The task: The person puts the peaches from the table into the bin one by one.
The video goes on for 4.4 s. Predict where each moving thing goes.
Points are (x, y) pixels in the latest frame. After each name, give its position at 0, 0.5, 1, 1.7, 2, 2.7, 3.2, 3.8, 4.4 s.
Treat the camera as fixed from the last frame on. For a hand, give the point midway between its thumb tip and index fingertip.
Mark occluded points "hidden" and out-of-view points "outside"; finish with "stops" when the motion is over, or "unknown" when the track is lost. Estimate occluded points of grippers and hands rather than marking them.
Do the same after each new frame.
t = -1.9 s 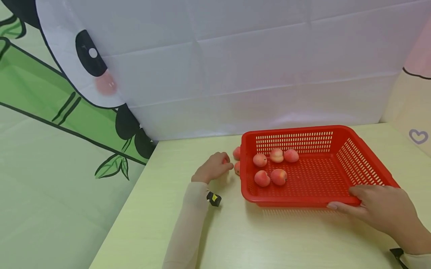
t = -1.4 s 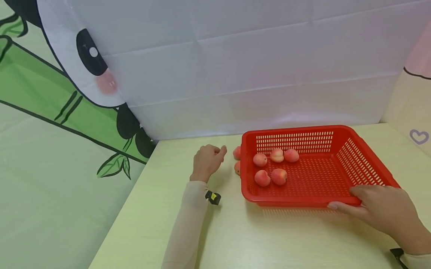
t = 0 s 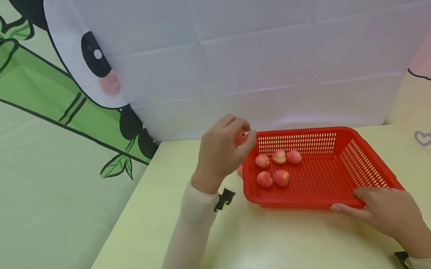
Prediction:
pink peach: (240, 137) (259, 129) (271, 126) (286, 131) (292, 131) (302, 142) (301, 151) (301, 159) (299, 166)
left hand: (243, 133) (258, 122) (263, 118) (281, 127) (287, 130) (291, 144) (295, 152) (293, 161) (291, 168)

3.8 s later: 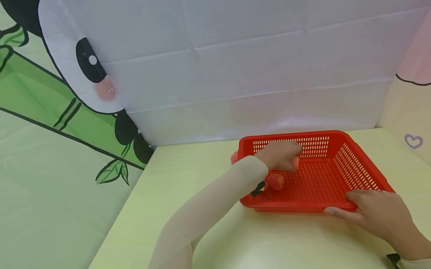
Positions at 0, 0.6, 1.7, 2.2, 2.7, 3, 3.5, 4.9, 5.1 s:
pink peach: (294, 162) (292, 169) (294, 181) stops
left hand: (287, 164) (285, 171) (288, 179) (287, 179) (296, 175) (295, 156) (270, 126) (227, 150) (230, 159)

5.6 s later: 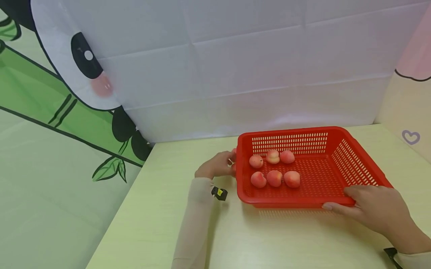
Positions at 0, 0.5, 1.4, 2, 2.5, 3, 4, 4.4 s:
pink peach: hidden hidden (231, 157) (224, 149) (219, 144) (221, 141) (261, 120) hidden
left hand: (235, 168) (238, 170) (231, 160) (225, 150) (220, 144) (222, 140) (256, 117) unknown

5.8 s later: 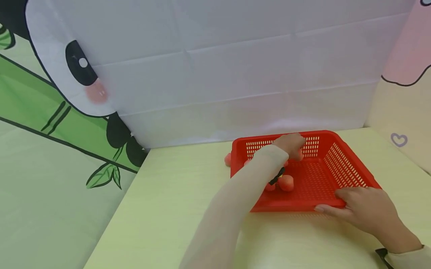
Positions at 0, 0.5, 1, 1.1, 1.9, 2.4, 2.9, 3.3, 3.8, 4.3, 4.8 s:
left hand: (291, 153) (295, 159) (292, 159) (293, 158) (277, 107) (230, 108) (210, 123) (211, 132) (229, 157) (223, 164) (220, 163)

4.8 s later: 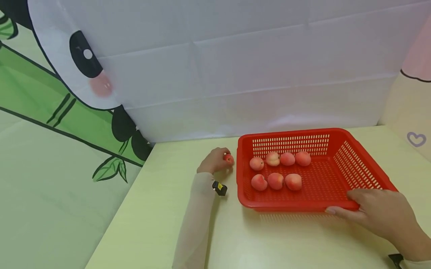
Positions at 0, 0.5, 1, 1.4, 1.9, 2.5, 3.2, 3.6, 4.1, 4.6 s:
pink peach: (228, 158) (219, 142) (214, 140) (211, 136) (220, 124) (287, 117) (319, 156) (316, 167) (312, 177) hidden
left hand: (225, 159) (219, 145) (215, 139) (212, 136) (220, 118) (283, 117) (316, 164) (315, 170) (306, 176) unknown

